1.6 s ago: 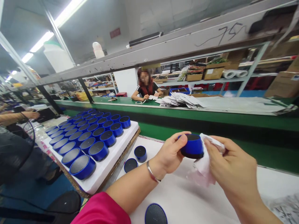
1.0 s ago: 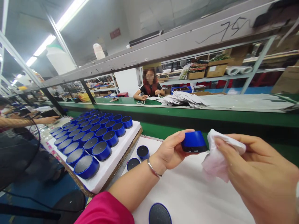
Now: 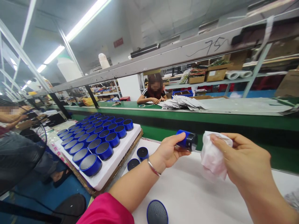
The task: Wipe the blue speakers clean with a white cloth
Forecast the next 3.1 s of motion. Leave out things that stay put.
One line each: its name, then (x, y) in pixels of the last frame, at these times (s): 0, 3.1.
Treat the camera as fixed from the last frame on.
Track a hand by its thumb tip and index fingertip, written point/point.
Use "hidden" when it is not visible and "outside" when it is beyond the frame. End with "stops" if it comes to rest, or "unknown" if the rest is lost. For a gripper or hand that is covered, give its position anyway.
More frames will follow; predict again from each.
white cloth: (214, 154) (203, 160)
round blue speaker: (187, 141) (147, 122)
round blue speaker: (157, 213) (186, 147)
left hand: (186, 131)/(188, 136) (198, 158)/(194, 141)
right hand: (210, 137)/(214, 136) (198, 144)/(200, 141)

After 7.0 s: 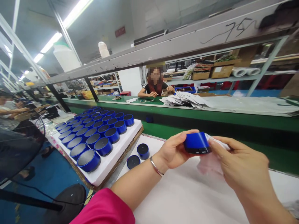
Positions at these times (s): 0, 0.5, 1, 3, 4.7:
white cloth: (213, 158) (215, 155) (211, 159) (240, 161) (220, 153)
round blue speaker: (197, 142) (186, 139) (194, 141) (203, 134) (175, 122)
left hand: (191, 133)/(197, 133) (178, 125)/(194, 134) (186, 129)/(199, 136) (213, 148)/(195, 117) (177, 127)/(173, 118)
right hand: (205, 137)/(209, 141) (209, 137)/(214, 137) (207, 140)/(210, 140) (228, 139)/(229, 141) (224, 131)/(229, 132)

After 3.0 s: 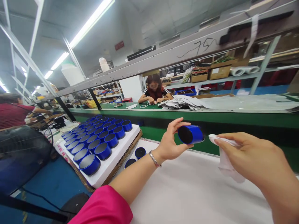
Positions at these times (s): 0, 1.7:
white cloth: (228, 159) (210, 152)
round blue speaker: (191, 134) (171, 125)
left hand: (199, 147)/(183, 119) (173, 130)/(170, 122)
right hand: (214, 138)/(218, 140) (210, 131)/(217, 132)

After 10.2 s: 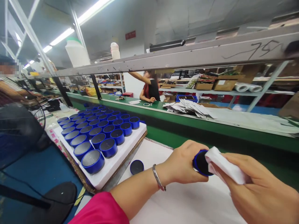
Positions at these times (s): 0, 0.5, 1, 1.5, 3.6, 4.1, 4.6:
white cloth: (225, 167) (222, 167) (218, 167) (210, 172) (207, 177) (217, 173) (226, 169)
round blue speaker: (203, 163) (201, 160) (198, 158) (198, 158) (201, 161) (189, 146) (201, 157)
left hand: (209, 178)/(210, 156) (206, 175)/(203, 154) (203, 173)/(200, 153) (205, 176)/(199, 154) (208, 179)/(206, 156) (209, 164)/(190, 139) (210, 160)/(199, 143)
right hand: (217, 163)/(214, 159) (212, 167)/(206, 165) (211, 166)/(204, 163) (208, 168)/(201, 166) (212, 170)/(203, 168) unknown

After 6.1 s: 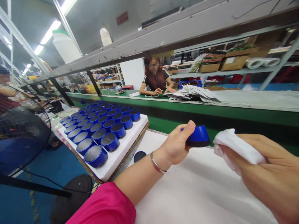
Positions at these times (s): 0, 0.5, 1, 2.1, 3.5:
white cloth: (236, 149) (230, 156) (238, 144) hidden (207, 150)
round blue speaker: (196, 136) (196, 136) (206, 146) (202, 144) (189, 127)
left hand: (206, 121)/(196, 128) (204, 130)/(199, 130) (225, 149)/(215, 130) (203, 125)/(210, 133) (178, 117)/(194, 124)
right hand: (222, 146)/(222, 140) (218, 154)/(224, 161) (220, 140)/(222, 140) unknown

